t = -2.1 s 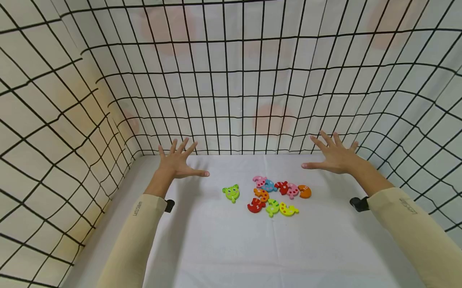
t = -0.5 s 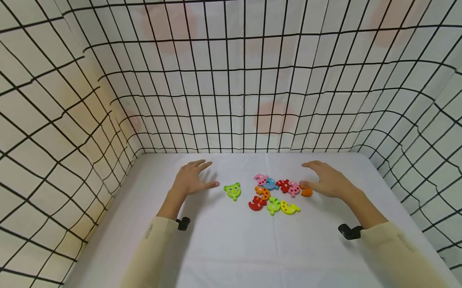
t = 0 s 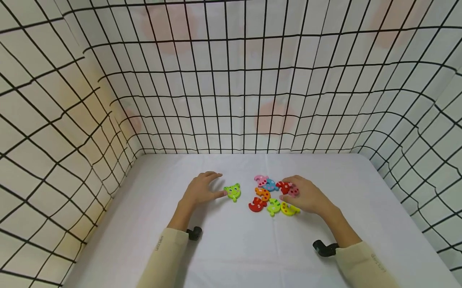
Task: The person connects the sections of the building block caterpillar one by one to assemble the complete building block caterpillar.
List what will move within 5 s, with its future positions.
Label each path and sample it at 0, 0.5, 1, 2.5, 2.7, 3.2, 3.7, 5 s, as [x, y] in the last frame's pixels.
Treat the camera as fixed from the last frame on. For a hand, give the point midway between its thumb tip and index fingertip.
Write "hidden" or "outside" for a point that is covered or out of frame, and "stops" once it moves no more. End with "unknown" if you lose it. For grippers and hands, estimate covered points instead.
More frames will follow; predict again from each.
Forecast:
red caterpillar block: [257, 206] [257, 206] [258, 204] [241, 201] [241, 200] [240, 201] [241, 202] [235, 202]
left hand: [228, 183] [235, 190] [234, 193] [235, 192] [235, 192] [235, 192] [237, 193] [239, 196]
right hand: [284, 189] [266, 200] [259, 204] [242, 201] [241, 200] [240, 201] [241, 202] [263, 197]

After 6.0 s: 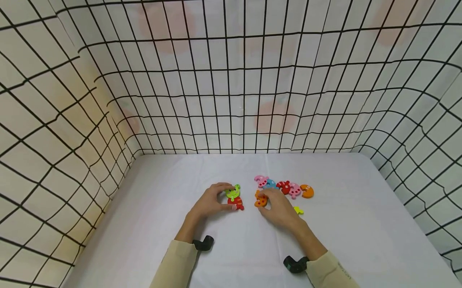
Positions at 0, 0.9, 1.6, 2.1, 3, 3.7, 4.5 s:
orange spotted caterpillar block: [261, 200] [248, 203] [244, 205] [244, 206] [241, 208] stops
right hand: [261, 201] [248, 202] [245, 204] [244, 205] [262, 184] [262, 181] [258, 187]

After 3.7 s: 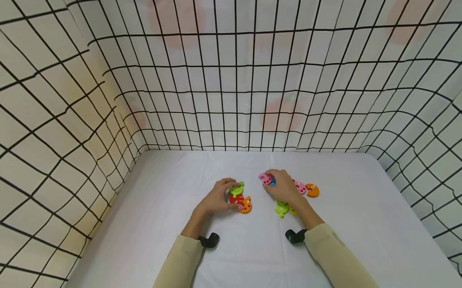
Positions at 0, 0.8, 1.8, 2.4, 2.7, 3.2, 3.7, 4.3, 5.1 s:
pink spotted caterpillar block: [266, 179] [262, 184] [252, 196] [252, 198] [251, 197] stops
right hand: [267, 179] [263, 185] [254, 198] [254, 199] [258, 195] [275, 186] [278, 186] [280, 205] [279, 204]

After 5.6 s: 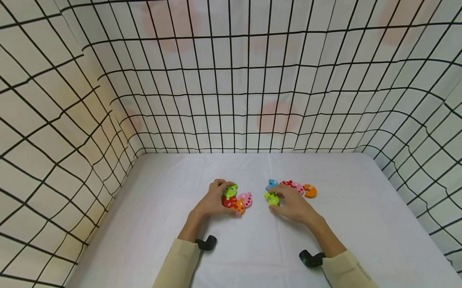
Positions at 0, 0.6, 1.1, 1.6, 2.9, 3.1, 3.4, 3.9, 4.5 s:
lime green caterpillar block: [273, 199] [258, 194] [253, 193] stops
blue caterpillar block: [272, 185] [272, 185] [272, 185] [272, 185] [273, 186] [273, 187] [273, 188] [273, 191] [266, 195]
right hand: [272, 199] [259, 195] [253, 193] [253, 196] [273, 186] [273, 186] [273, 188] [273, 191] [265, 195]

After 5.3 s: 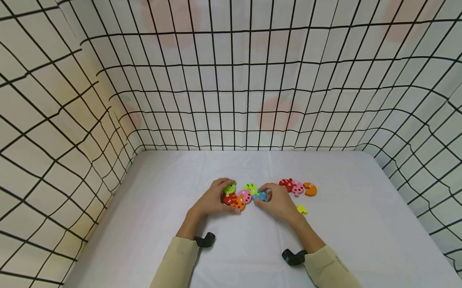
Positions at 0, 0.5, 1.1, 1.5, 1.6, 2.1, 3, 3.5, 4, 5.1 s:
yellow spotted caterpillar block: [301, 210] [301, 210] [301, 210] [296, 207] [296, 208] [295, 207] [286, 208] [283, 204] [271, 202] [262, 204]
right hand: [260, 196] [261, 196] [284, 195] [293, 201] [294, 203] [294, 206] [288, 207] [283, 204] [271, 202] [263, 203]

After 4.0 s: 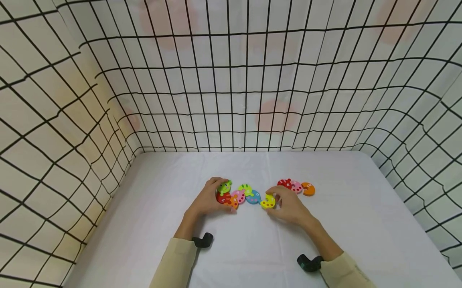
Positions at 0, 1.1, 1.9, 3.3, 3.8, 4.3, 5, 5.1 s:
yellow spotted caterpillar block: [269, 202] [261, 204] stops
red caterpillar block: [284, 183] [284, 183] [284, 183] [284, 185] [281, 185] [274, 188] [266, 193] [266, 193]
right hand: [269, 202] [261, 203] [270, 198] [287, 186] [285, 186] [277, 190] [269, 195] [269, 195]

